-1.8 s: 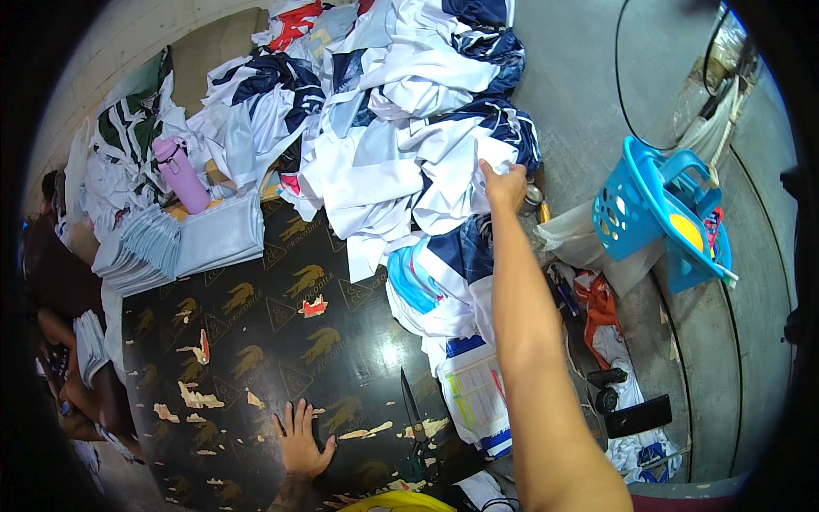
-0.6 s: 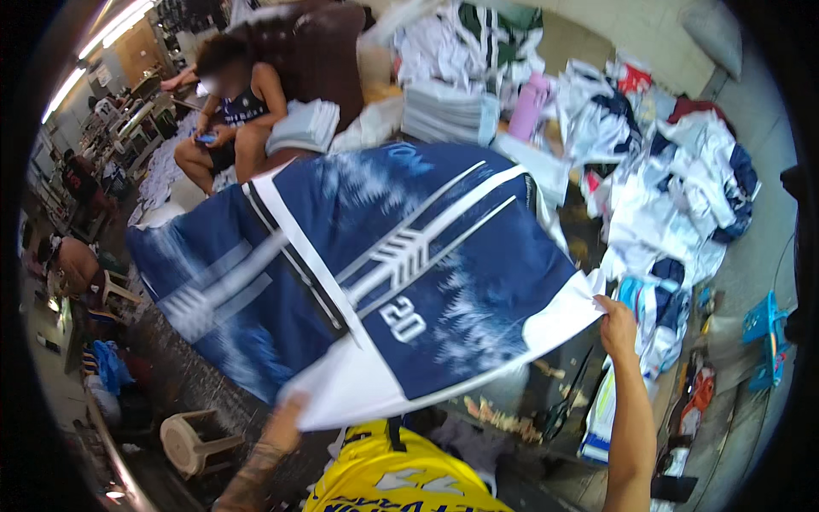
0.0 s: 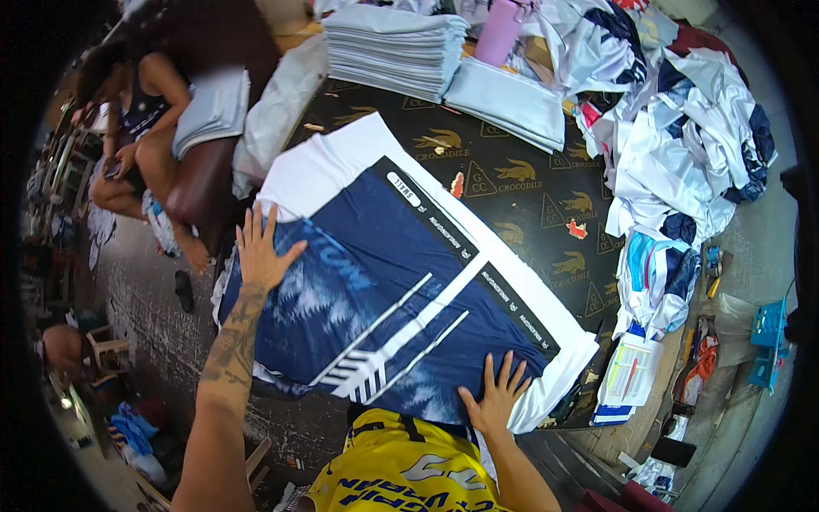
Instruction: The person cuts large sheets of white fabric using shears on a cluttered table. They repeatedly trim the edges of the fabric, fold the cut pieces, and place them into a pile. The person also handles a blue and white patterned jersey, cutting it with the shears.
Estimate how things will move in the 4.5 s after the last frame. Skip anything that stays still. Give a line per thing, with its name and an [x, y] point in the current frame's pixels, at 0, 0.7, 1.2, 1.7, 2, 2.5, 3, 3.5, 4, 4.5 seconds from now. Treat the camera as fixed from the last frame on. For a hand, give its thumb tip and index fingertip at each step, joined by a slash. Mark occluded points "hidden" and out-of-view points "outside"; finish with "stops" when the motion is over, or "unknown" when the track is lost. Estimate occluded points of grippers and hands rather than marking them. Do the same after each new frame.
large shears with green handles: [576, 377] [564, 387] [540, 452] [526, 431] [509, 415] [472, 371] [424, 311] [368, 242] [323, 205] [614, 371]
navy and white printed fabric sheet with number 20: [403, 301] [446, 251] [439, 267] [429, 287] [423, 284] [413, 279] [409, 274] [416, 252] [464, 245] [464, 245]
left hand: [300, 245]/[273, 204] [467, 387]/[477, 351] [483, 427]/[483, 423] [482, 432]/[489, 425] [485, 432]/[490, 426] [489, 443]/[491, 434] [495, 431]/[498, 425] [495, 419]/[497, 426] [404, 350]/[390, 317] [192, 303]/[199, 296]
right hand: [463, 391]/[493, 358] [544, 410]/[564, 400] [544, 479]/[548, 467] [527, 461]/[538, 450] [509, 447]/[520, 439] [471, 405]/[493, 402] [415, 341]/[446, 350] [357, 275]/[392, 289] [321, 228]/[356, 241] [599, 386]/[610, 385]

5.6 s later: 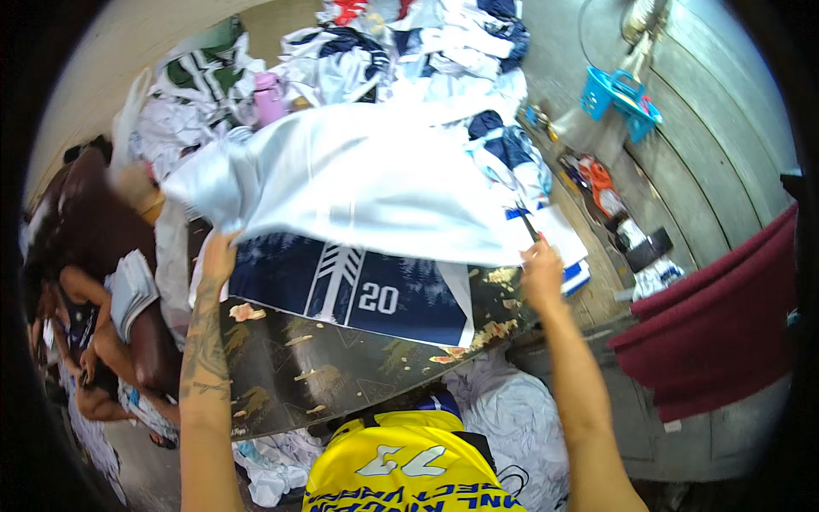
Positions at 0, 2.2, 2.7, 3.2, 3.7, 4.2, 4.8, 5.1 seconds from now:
large shears with green handles: [531, 230] hidden hidden [540, 253] stops
navy and white printed fabric sheet with number 20: [343, 284] [403, 314] [333, 321] [267, 219] [307, 276] [337, 305] stops
left hand: [226, 241]/[234, 223] [116, 354]/[104, 332] unknown
right hand: [539, 260]/[534, 249] [673, 209]/[670, 195] [660, 255]/[655, 248] [598, 113]/[599, 119] [501, 279]/[507, 279] [507, 333]/[512, 325] [442, 335]/[445, 320] [465, 357]/[468, 346]

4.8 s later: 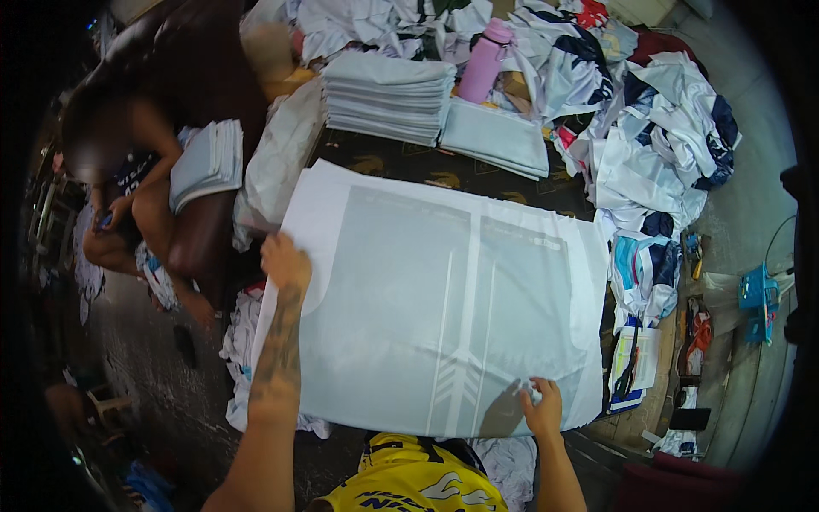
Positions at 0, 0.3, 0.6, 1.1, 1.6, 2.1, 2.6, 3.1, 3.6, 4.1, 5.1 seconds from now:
large shears with green handles: [628, 366] [628, 366] [628, 366] [631, 357] [621, 366] [541, 483] [513, 455] [513, 496] [536, 493] [528, 447] [558, 405]
navy and white printed fabric sheet with number 20: [442, 307] [445, 309] [450, 312] [457, 315] [487, 310] [500, 328] [522, 343] [518, 339] [514, 342] [516, 346] [492, 325]
left hand: [297, 254]/[288, 242] [297, 283]/[279, 261] [322, 256]/[302, 220] [514, 238]/[515, 219] [541, 229]/[543, 219] [515, 431]/[518, 423] [523, 430]/[527, 420] [528, 414]/[530, 409] [525, 430]/[526, 422] [524, 426]/[524, 422] [517, 432]/[520, 426]
right hand: [523, 394]/[533, 383] [524, 421]/[532, 412] [541, 418]/[548, 411] [606, 382]/[618, 370] [613, 387]/[619, 385] outside [492, 486]/[492, 484] outside/[493, 511] outside/[511, 511] [500, 478]/[504, 477] [536, 423]/[537, 444]

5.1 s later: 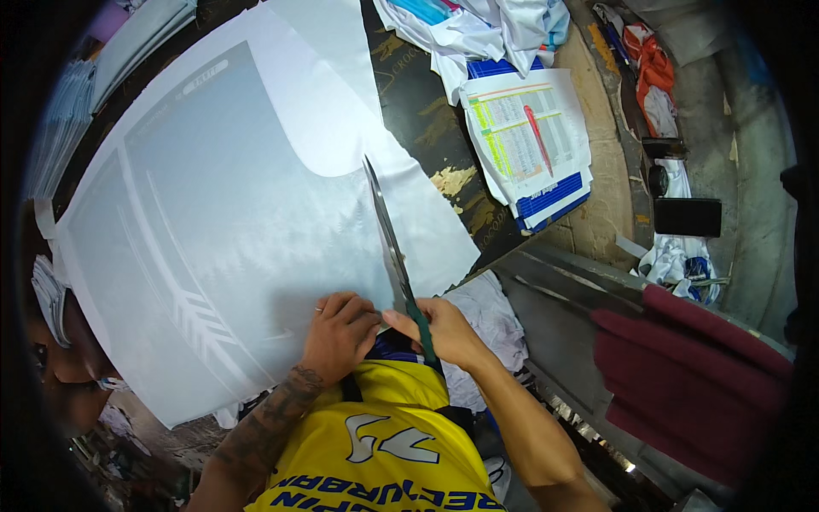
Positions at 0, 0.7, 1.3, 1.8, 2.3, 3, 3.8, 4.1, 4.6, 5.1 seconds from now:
large shears with green handles: [402, 275] [435, 165] [437, 224] [363, 239] [317, 172] [295, 78] [306, 27] [272, 38] [212, 74] [161, 110]
navy and white printed fabric sheet with number 20: [230, 224] [218, 241] [215, 234] [197, 222] [204, 211] [168, 201] [169, 203] [169, 213] [175, 229] [124, 237]
left hand: [372, 331]/[371, 322] [384, 276]/[375, 251] [366, 303]/[369, 286] [358, 319]/[363, 304] [356, 323]/[362, 318] [273, 166]/[267, 140] [268, 112]/[259, 85] [269, 108]/[260, 81] [289, 104]/[268, 76] [156, 175]/[142, 158]
right hand: [382, 316]/[414, 335] [487, 194]/[498, 167] [457, 272]/[492, 257] [353, 295]/[385, 306] [293, 215]/[336, 242] [294, 98]/[339, 129] [346, 27]/[371, 6] [297, 43]/[331, 15] [228, 77]/[264, 43] [170, 118]/[202, 78]

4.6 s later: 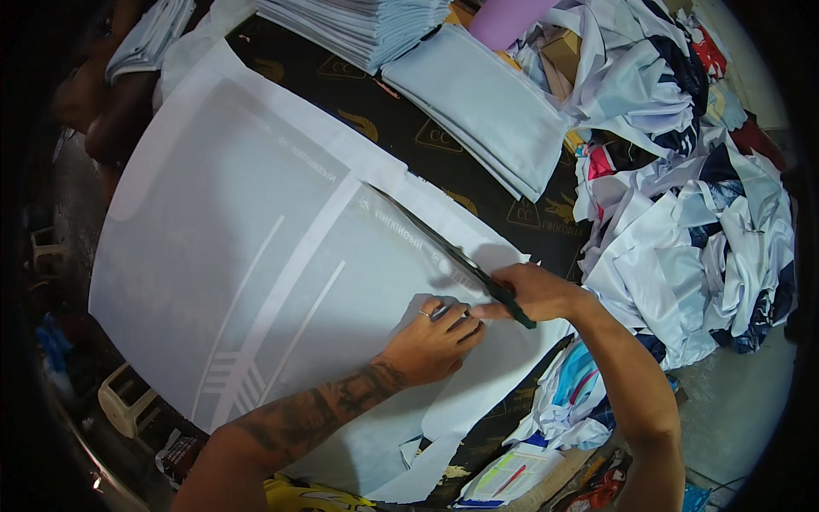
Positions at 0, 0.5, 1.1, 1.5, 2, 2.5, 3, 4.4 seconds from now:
large shears with green handles: [463, 262] [410, 214] [344, 159] [296, 120] [481, 342] [368, 497] [273, 457] [167, 347]
navy and white printed fabric sheet with number 20: [288, 275] [254, 240] [249, 238] [266, 255] [299, 258] [331, 329] [303, 364] [285, 345]
left hand: [457, 356]/[477, 331] [352, 290]/[364, 262] [318, 391]/[324, 382] [340, 440]/[350, 437] [437, 433]/[471, 392] [198, 381]/[196, 364] [239, 435]/[244, 433] [180, 300]/[175, 275]
right hand: [471, 313]/[505, 304] [415, 271]/[461, 267] [339, 216]/[400, 207] [291, 169]/[352, 156] [414, 430]/[459, 421] outside [265, 489]/[287, 487] [135, 351]/[129, 342]

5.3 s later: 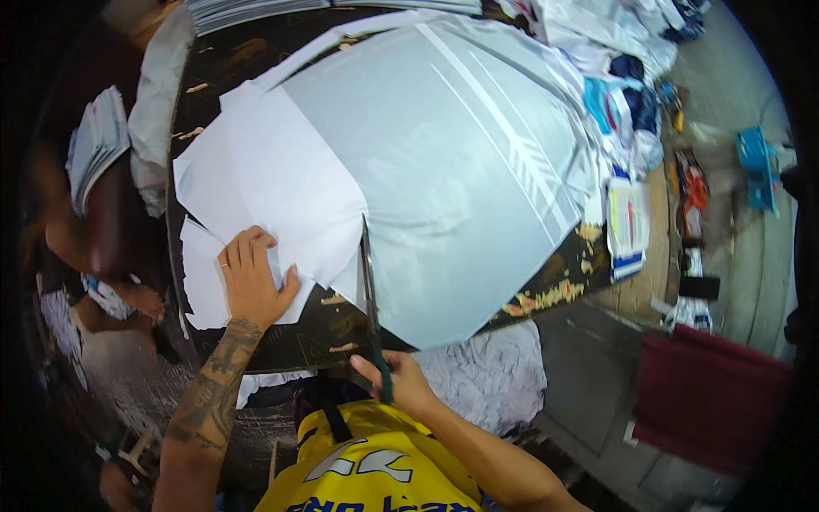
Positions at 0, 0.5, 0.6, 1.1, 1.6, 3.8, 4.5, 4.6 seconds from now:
large shears with green handles: [374, 320] [407, 268] [400, 251] [380, 212] [370, 199] [557, 332] [478, 340] [481, 341]
navy and white printed fabric sheet with number 20: [429, 186] [413, 162] [411, 167] [410, 157] [407, 163] [430, 187] [433, 200] [433, 201]
left hand: [288, 270]/[270, 240] [291, 279]/[271, 248] [292, 280]/[271, 249] [298, 289]/[277, 262] [300, 295]/[280, 270] [341, 319]/[292, 286] [447, 343]/[454, 322] [447, 344]/[453, 320]
right hand: [353, 357]/[365, 377] [402, 310]/[426, 323] [402, 299]/[428, 313] [385, 259]/[427, 270] [373, 241]/[413, 260] [556, 366]/[561, 371] [476, 383]/[481, 377] [477, 384]/[486, 386]

